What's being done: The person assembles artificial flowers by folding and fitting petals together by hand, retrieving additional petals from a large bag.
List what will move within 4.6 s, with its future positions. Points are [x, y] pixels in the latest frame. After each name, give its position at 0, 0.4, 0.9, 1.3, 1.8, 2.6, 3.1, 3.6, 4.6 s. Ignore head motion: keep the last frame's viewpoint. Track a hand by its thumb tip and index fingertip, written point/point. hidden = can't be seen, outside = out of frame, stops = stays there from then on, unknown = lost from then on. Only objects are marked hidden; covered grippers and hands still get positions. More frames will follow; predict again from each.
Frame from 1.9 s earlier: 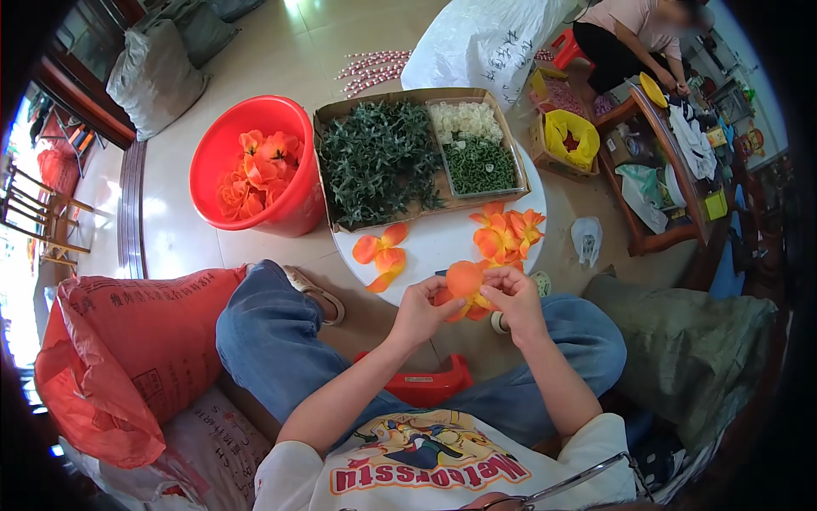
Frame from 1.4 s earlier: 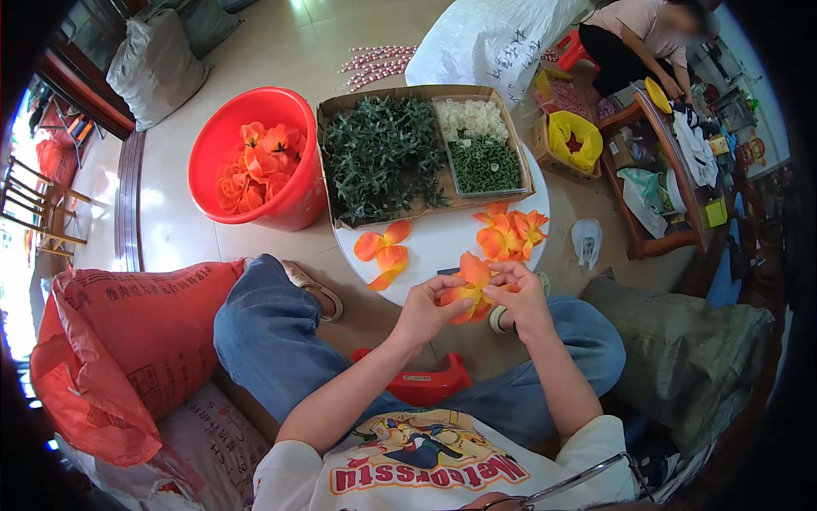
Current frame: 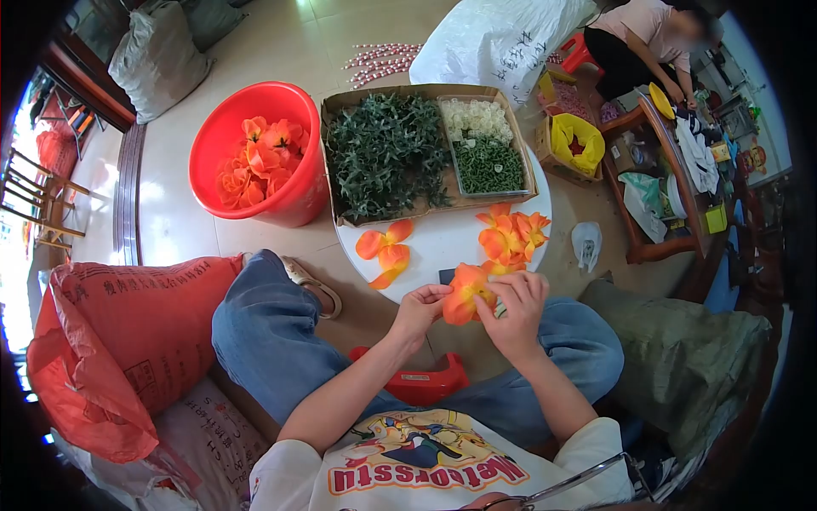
orange artificial flower: [467, 294] [464, 289] [465, 293] [487, 289] [492, 289] [492, 289] [493, 288] [488, 291] [477, 296]
left hand: [450, 297]/[452, 291] [446, 291]/[446, 286] [457, 296]/[458, 278] [471, 300]/[477, 283] stops
right hand: [483, 298]/[492, 288] [479, 297]/[485, 292] [483, 298]/[484, 292] [507, 289]/[509, 271] [506, 275]/[504, 264] [507, 256]/[505, 251] [498, 272]/[498, 268] [492, 261]/[494, 252] [407, 207]/[409, 193]

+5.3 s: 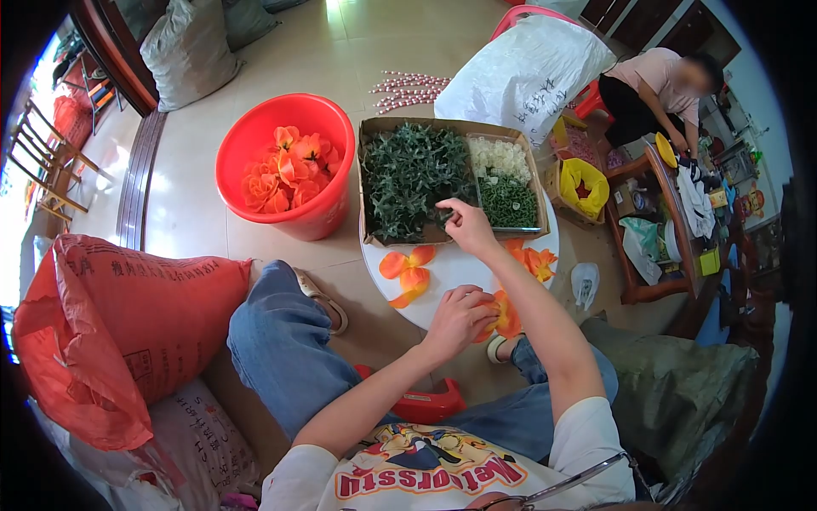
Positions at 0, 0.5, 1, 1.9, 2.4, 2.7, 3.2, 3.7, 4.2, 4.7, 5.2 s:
orange artificial flower: [498, 316] [502, 316] [493, 317] [475, 313] [491, 309] [488, 301] [436, 283] [293, 170] [285, 184] stops
green plastic calyx: [444, 215] [459, 203] [496, 314] [487, 311] [509, 315] hidden hidden hidden hidden hidden hidden
left hand: [490, 322]/[495, 312] [489, 321]/[494, 313] [487, 320]/[491, 312] [469, 327]/[473, 304] [464, 321]/[456, 299] [492, 349]/[476, 294] [466, 313]/[454, 275] [316, 189]/[281, 148] [405, 228]/[405, 175] [426, 247]/[430, 212] [470, 323]/[477, 302]
right hand: [449, 222]/[444, 216] [463, 208]/[461, 198] [504, 320]/[502, 310] [491, 320]/[496, 313] [515, 321]/[517, 315] [518, 319]/[517, 310] [506, 317]/[502, 307] [568, 277]/[563, 275] [515, 215]/[518, 215] [515, 209]/[520, 210] [516, 219]/[520, 217]

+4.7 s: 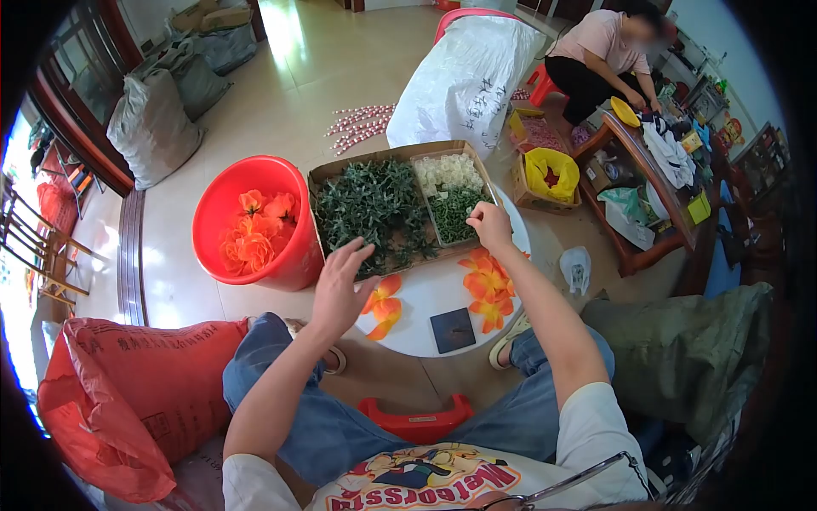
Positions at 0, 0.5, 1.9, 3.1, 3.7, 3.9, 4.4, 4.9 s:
small green plastic stem piece: [470, 220] [469, 232] [468, 326] hidden hidden hidden hidden hidden
orange-yellow multi-petal layer: [492, 309] [492, 309] [492, 309] [492, 309] [486, 310] [485, 308] [486, 320] [471, 314]
left hand: [375, 280]/[370, 247] [438, 341]/[440, 320] [460, 333]/[464, 326] [465, 336]/[468, 322] [464, 333]/[464, 327] [464, 334]/[464, 327] [460, 315]/[457, 299] [459, 321]/[461, 309]
right hand: [469, 220]/[475, 219] [467, 230]/[471, 228] [476, 333]/[476, 328] [491, 318]/[487, 307] [490, 325]/[498, 311] [488, 324]/[497, 308] [497, 318]/[486, 306] [504, 301]/[479, 301]

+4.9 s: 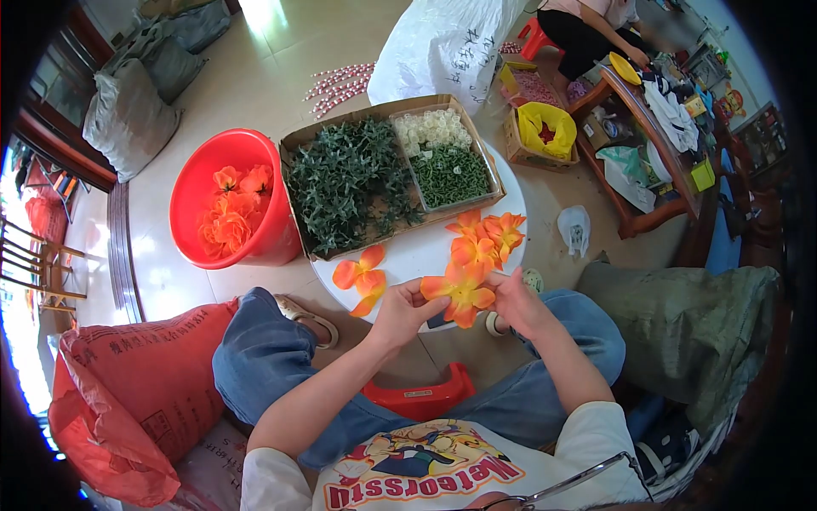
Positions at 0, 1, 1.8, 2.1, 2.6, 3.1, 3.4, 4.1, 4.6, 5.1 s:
orange-yellow multi-petal layer: [460, 291] [456, 311] [457, 303] [456, 302] [451, 309] [453, 313] [447, 312] stops
small plastic flower fitting: hidden hidden hidden hidden hidden hidden [460, 173] [464, 231] [451, 303] hidden
left hand: [446, 299]/[449, 284] [448, 319]/[448, 316] [450, 305]/[449, 307] [449, 303]/[448, 305] [446, 307]/[445, 287] [442, 312]/[443, 300] [430, 300]/[429, 291] [429, 298]/[427, 290] [430, 299]/[429, 293] [435, 304]/[435, 295]
right hand: [496, 276]/[468, 275] [459, 318]/[456, 312] [465, 304]/[460, 301] [464, 304]/[458, 299] [485, 266]/[493, 253] [453, 168]/[448, 165] [464, 178]/[458, 170] [465, 236]/[462, 231] [458, 314]/[457, 304] [458, 313]/[457, 301]

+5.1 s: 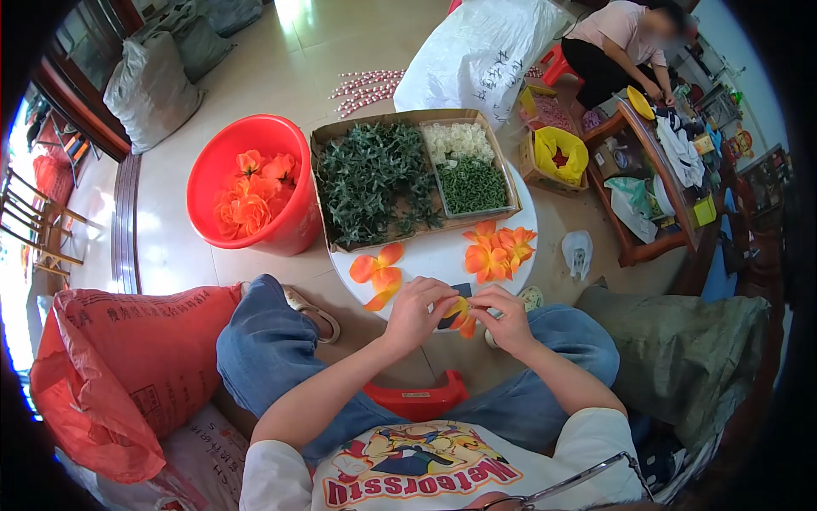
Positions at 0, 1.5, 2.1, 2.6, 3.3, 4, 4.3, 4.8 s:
orange-yellow multi-petal layer: [461, 314] [463, 311] [466, 315] [459, 317] [469, 317] [482, 312] [489, 308] [489, 308]
orange-yellow three-petal piece: [380, 295] [380, 295] [380, 295] [380, 295] [391, 285] [455, 322] [453, 350] [471, 318]
left hand: [452, 302]/[453, 294] [456, 308]/[458, 301] [441, 302]/[443, 292] [446, 313]/[448, 301] [389, 297]/[386, 286] [432, 321]/[444, 308] [442, 345]/[447, 332] [456, 319]/[460, 315]
right hand: [473, 313]/[473, 301] [469, 312]/[470, 304] [479, 315]/[484, 300] [469, 311]/[471, 303] [477, 310]/[478, 297] [473, 317]/[464, 298] [466, 358]/[463, 348] [474, 330]/[474, 318]

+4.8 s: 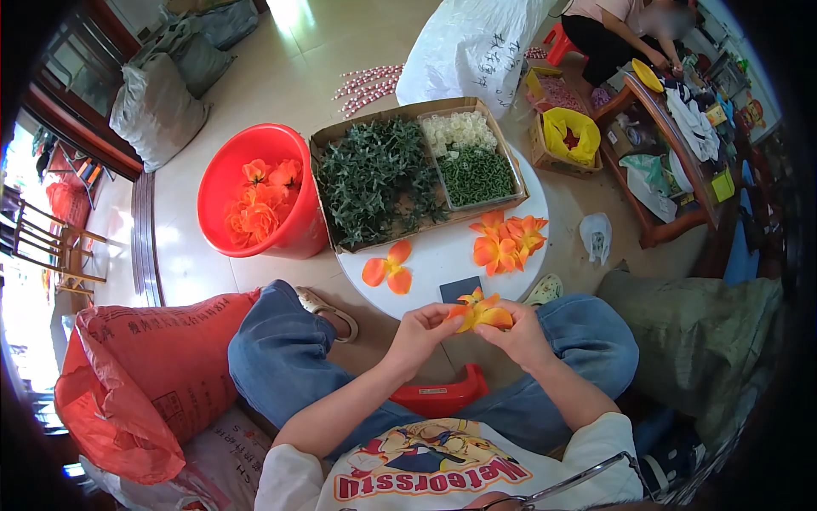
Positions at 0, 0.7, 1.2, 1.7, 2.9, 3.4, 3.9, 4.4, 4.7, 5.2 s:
orange-yellow multi-petal layer: [474, 299] [474, 299] hidden hidden [450, 351] [466, 344] [464, 345] [453, 346] [443, 345] [442, 336]
orange-yellow three-petal piece: [476, 314] [474, 297] [473, 303] [472, 307] [471, 315] [479, 303] [480, 304] [475, 305] [469, 304] [466, 300]
orange-yellow fabric petals: hidden hidden hidden hidden hidden hidden [98, 427] [102, 419] [115, 411] [96, 421]
left hand: [458, 317]/[464, 312] [466, 297]/[466, 289] [463, 301]/[461, 293] [461, 307]/[458, 300] [304, 349]/[299, 334] [133, 412]/[127, 408] [103, 433]/[107, 431] [109, 413]/[110, 415] [128, 405]/[126, 412] [89, 429]/[93, 429]
right hand: [478, 327]/[478, 315] [486, 305]/[490, 291] [484, 303]/[487, 291] [482, 302]/[484, 289] [479, 306]/[479, 299] [482, 298]/[479, 292] [483, 299]/[478, 293] [482, 298]/[478, 293] [476, 298]/[475, 295] [475, 294]/[475, 291]

